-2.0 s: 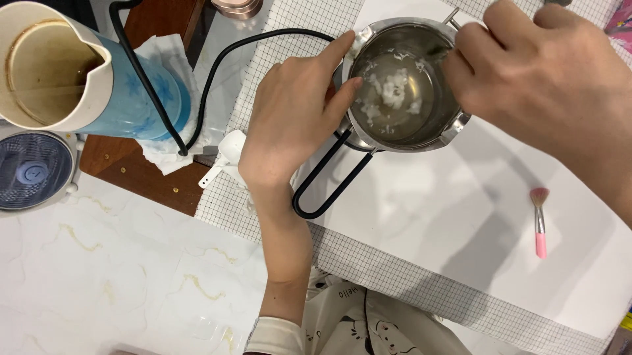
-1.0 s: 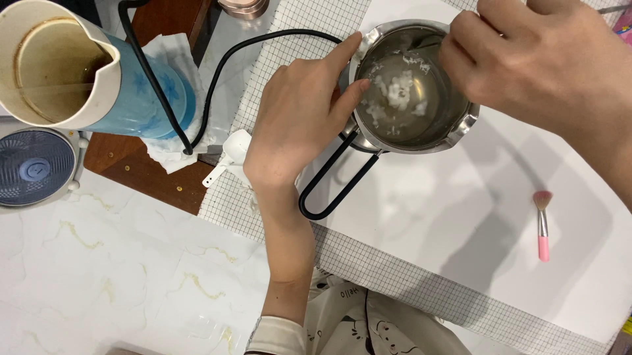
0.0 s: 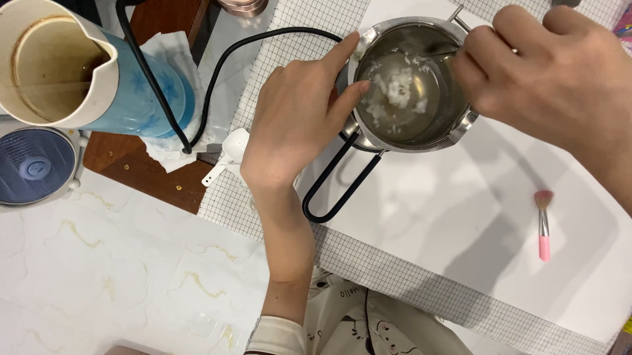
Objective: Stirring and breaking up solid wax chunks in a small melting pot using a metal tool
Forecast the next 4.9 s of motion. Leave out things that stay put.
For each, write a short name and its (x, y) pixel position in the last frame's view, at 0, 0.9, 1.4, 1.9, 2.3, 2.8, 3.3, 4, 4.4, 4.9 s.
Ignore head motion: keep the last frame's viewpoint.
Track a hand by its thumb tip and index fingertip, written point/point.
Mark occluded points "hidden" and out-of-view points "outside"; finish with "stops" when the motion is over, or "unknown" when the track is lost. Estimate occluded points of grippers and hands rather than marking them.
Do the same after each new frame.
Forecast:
long thin metal stirring tool: (446, 53) (471, 63) (488, 67) (493, 66) (497, 63) (507, 66) (492, 79) (524, 82) (438, 41) (436, 40)
left hand: (362, 82)/(355, 36) (430, 72)/(428, 61) (442, 78)/(439, 80) (440, 78)/(438, 83) (439, 71)/(439, 68) (428, 62)/(439, 85) (417, 42)/(441, 76) (416, 54)/(419, 57) (399, 68)/(411, 47) (373, 40)/outside
right hand: (509, 30)/(504, 79) (485, 54)/(493, 53) (500, 53)/(511, 55) (503, 55)/(517, 56) (513, 57)/(523, 61) (532, 65)/(535, 64) (531, 64)/(522, 75) (498, 59)/(497, 81) (498, 4)/(481, 53) (482, 1)/(477, 52)

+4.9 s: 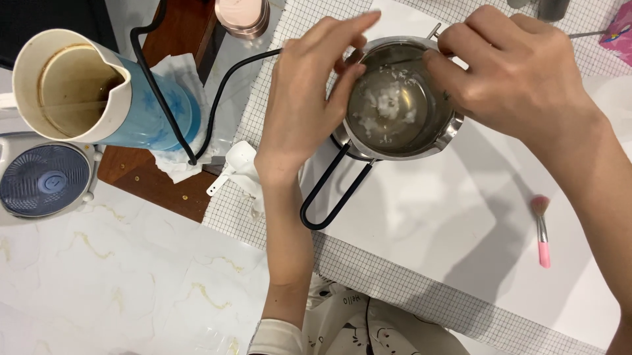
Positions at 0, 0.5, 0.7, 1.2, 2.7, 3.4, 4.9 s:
long thin metal stirring tool: (417, 59) (416, 62) (415, 57) (409, 59) (394, 66) (395, 65) (420, 70)
left hand: (356, 62)/(377, 16) (368, 43)/(382, 17) (371, 54)/(375, 21) (354, 64)/(363, 48) (354, 64)/(367, 43) (353, 66)/(367, 42) (348, 67)/(361, 46)
right hand: (455, 24)/(455, 69) (462, 33)/(454, 67) (459, 22)/(458, 67) (453, 37)/(458, 79) (429, 41)/(442, 73) (432, 43)/(442, 77) (470, 43)/(473, 90)

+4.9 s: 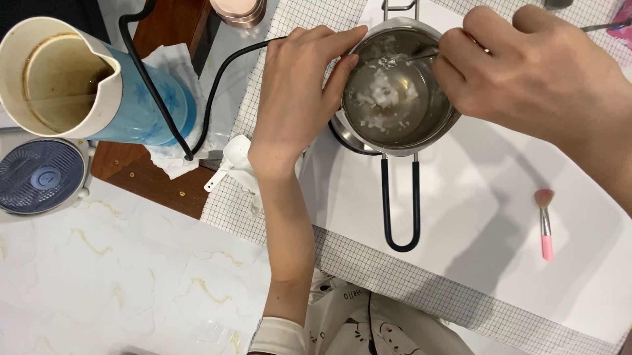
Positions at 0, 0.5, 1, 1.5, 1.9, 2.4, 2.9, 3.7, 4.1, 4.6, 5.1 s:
long thin metal stirring tool: (428, 56) (420, 50) (419, 54) (417, 50) (425, 51) (425, 52) (426, 62) (422, 57) (426, 59) (428, 60) (424, 49)
left hand: (352, 53)/(366, 31) (346, 65)/(356, 40) (348, 64)/(358, 39) (350, 70)/(354, 44) (346, 71)/(353, 55) (344, 75)/(348, 68) (345, 77)/(346, 70) (342, 85)/(346, 25) (343, 86)/(344, 27) (342, 89)/(340, 36) (342, 95)/(337, 41)
right hand: (482, 27)/(483, 77) (455, 28)/(465, 68) (453, 29)/(466, 72) (451, 30)/(469, 70) (468, 28)/(477, 73) (474, 33)/(477, 79) (474, 47)/(480, 89) (467, 44)/(474, 85) (477, 48)/(480, 89) (478, 52)/(479, 89) (467, 43)/(478, 86)

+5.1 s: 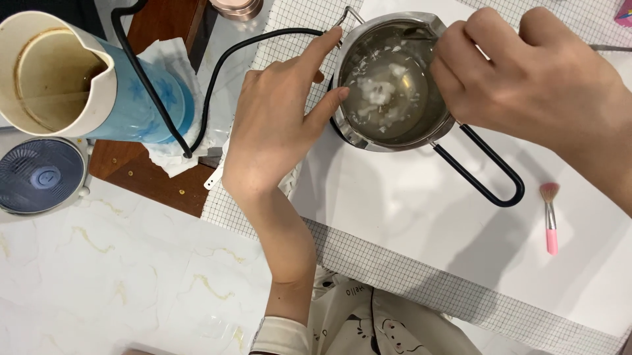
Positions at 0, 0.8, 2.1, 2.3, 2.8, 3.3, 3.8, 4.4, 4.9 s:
long thin metal stirring tool: (427, 39) (437, 49) (440, 48) (437, 51) (444, 45) (435, 64) (432, 49) (427, 47) (424, 38)
left hand: (342, 88)/(336, 31) (347, 101)/(336, 44) (344, 107)/(329, 72) (343, 105)/(328, 68) (343, 104)/(329, 67) (341, 100)/(327, 66) stops
right hand: (471, 32)/(482, 77) (488, 43)/(492, 86) (494, 36)/(497, 82) (496, 35)/(497, 81) (496, 29)/(505, 87) (483, 52)/(484, 93) (483, 35)/(487, 80) (481, 23)/(477, 64) (473, 7)/(465, 47)

